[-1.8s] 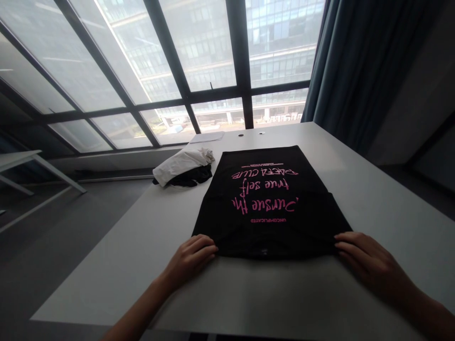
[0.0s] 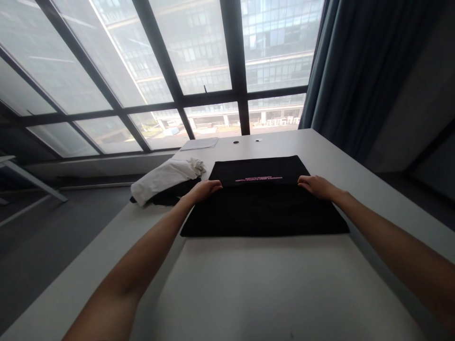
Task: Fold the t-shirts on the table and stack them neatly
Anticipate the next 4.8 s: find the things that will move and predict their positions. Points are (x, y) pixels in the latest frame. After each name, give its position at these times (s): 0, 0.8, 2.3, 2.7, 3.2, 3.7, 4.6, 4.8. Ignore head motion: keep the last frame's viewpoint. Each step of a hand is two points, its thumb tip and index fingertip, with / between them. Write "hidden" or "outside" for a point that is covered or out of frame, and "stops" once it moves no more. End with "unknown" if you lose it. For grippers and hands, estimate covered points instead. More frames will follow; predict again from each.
left hand: (223, 189)/(220, 191) (212, 196)/(203, 202) (209, 191)/(208, 189) (243, 209)/(242, 197) (216, 192)/(215, 188) (210, 196)/(205, 197) (222, 198)/(223, 189) (231, 212)/(232, 202)
right hand: (300, 185)/(298, 186) (303, 185)/(310, 190) (307, 187)/(307, 185) (296, 202)/(295, 190) (303, 196)/(300, 189) (308, 190)/(309, 192) (303, 190)/(301, 183) (299, 202)/(295, 194)

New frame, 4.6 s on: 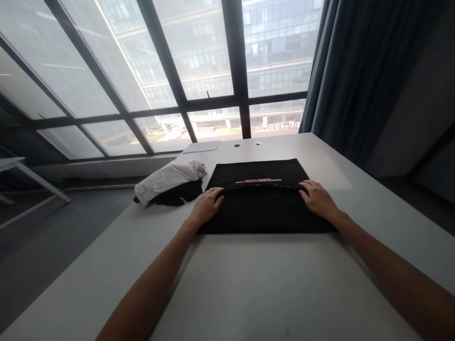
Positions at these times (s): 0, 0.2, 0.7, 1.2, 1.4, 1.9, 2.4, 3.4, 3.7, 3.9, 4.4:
black t-shirt with pink lettering: (262, 197) (261, 197) (262, 199) (261, 200) (260, 199) (261, 200) (260, 202) (268, 223) (268, 224) (268, 221) (269, 219)
left hand: (222, 199)/(224, 191) (230, 213)/(232, 203) (193, 220)/(193, 217) (193, 221)/(191, 211) (193, 221)/(190, 208) (193, 220)/(186, 209) (194, 224)/(187, 211) (215, 218)/(210, 220) (215, 217)/(211, 219) (214, 211)/(211, 212) (236, 218)/(238, 208)
right hand: (301, 192)/(299, 186) (297, 204)/(294, 197) (331, 210)/(328, 210) (339, 214)/(335, 209) (338, 217)/(336, 212) (336, 217)/(335, 209) (340, 219)/(338, 213) (309, 209)/(310, 210) (310, 206)/(311, 209) (309, 200)/(309, 203) (310, 201)/(307, 199)

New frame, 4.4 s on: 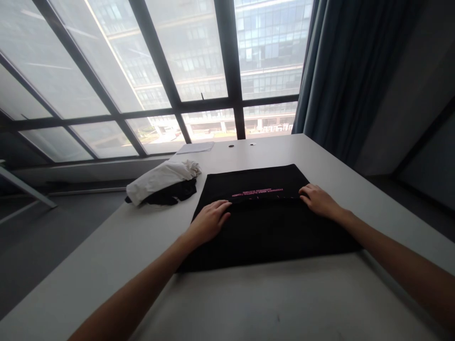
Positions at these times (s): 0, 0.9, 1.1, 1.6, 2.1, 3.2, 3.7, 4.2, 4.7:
left hand: (229, 215)/(232, 204) (233, 225)/(231, 209) (234, 226)/(231, 209) (234, 225)/(232, 209) (233, 219)/(234, 205) (274, 306)/(283, 261) (232, 244)/(234, 223) (220, 242)/(223, 226) (204, 232)/(203, 219)
right hand: (301, 197)/(298, 196) (307, 212)/(304, 200) (307, 213)/(306, 201) (322, 204)/(317, 191) (317, 208)/(311, 192) (278, 288)/(267, 247) (305, 224)/(301, 205) (308, 227)/(304, 212) (308, 227)/(305, 212)

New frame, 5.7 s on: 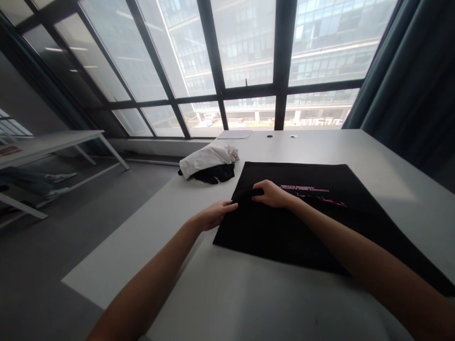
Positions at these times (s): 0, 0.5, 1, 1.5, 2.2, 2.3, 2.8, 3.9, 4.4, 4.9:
left hand: (240, 206)/(242, 207) (237, 215)/(241, 198) (239, 224)/(244, 218) (240, 225)/(243, 223) (241, 224)/(244, 223) (241, 223)/(244, 222) (240, 217)/(243, 216) (254, 221)/(252, 205) (271, 216)/(272, 201) (284, 220)/(288, 203)
right hand: (254, 199)/(254, 199) (250, 213)/(247, 206) (249, 211)/(251, 207) (250, 212)/(251, 208) (250, 215)/(251, 209) (250, 214)/(251, 209) (250, 212)/(249, 208) (369, 230)/(361, 212) (367, 236)/(358, 216) (419, 216)/(402, 207)

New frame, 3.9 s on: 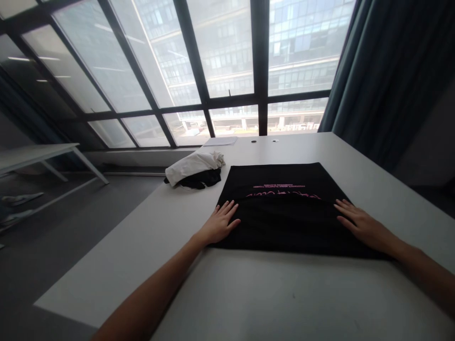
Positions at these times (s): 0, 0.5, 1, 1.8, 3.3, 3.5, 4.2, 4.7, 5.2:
left hand: (239, 221)/(238, 206) (255, 214)/(256, 201) (265, 216)/(268, 201) (393, 279)/(388, 244) (232, 199)/(236, 190) (244, 210)/(243, 199) (234, 241)/(242, 221) (214, 248)/(224, 238) (213, 244)/(219, 244)
right hand: (337, 217)/(330, 203) (334, 222)/(328, 206) (370, 200)/(359, 194) (343, 198)/(339, 193) (363, 198)/(351, 185) (333, 210)/(327, 197) (351, 241)/(338, 219) (372, 256)/(355, 241) (382, 253)/(362, 246)

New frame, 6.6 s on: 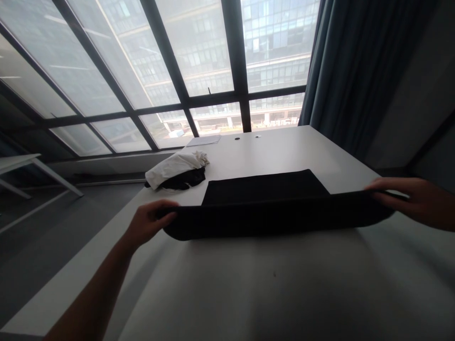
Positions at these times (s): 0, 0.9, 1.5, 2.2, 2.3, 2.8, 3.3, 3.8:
black t-shirt with pink lettering: (270, 208) (263, 196) stops
left hand: (176, 213)/(177, 208) (214, 178)/(211, 181) (216, 179)/(214, 181) (254, 183)/(251, 174) (258, 187)/(256, 177) (262, 188)/(265, 179) (277, 201)/(277, 188) (247, 181)/(244, 174)
right hand: (374, 197)/(362, 192) (305, 165)/(305, 166) (303, 169)/(302, 171) (275, 176)/(274, 168) (270, 182)/(270, 173) (261, 184)/(258, 177) (290, 177)/(292, 170) (292, 177)/(295, 170)

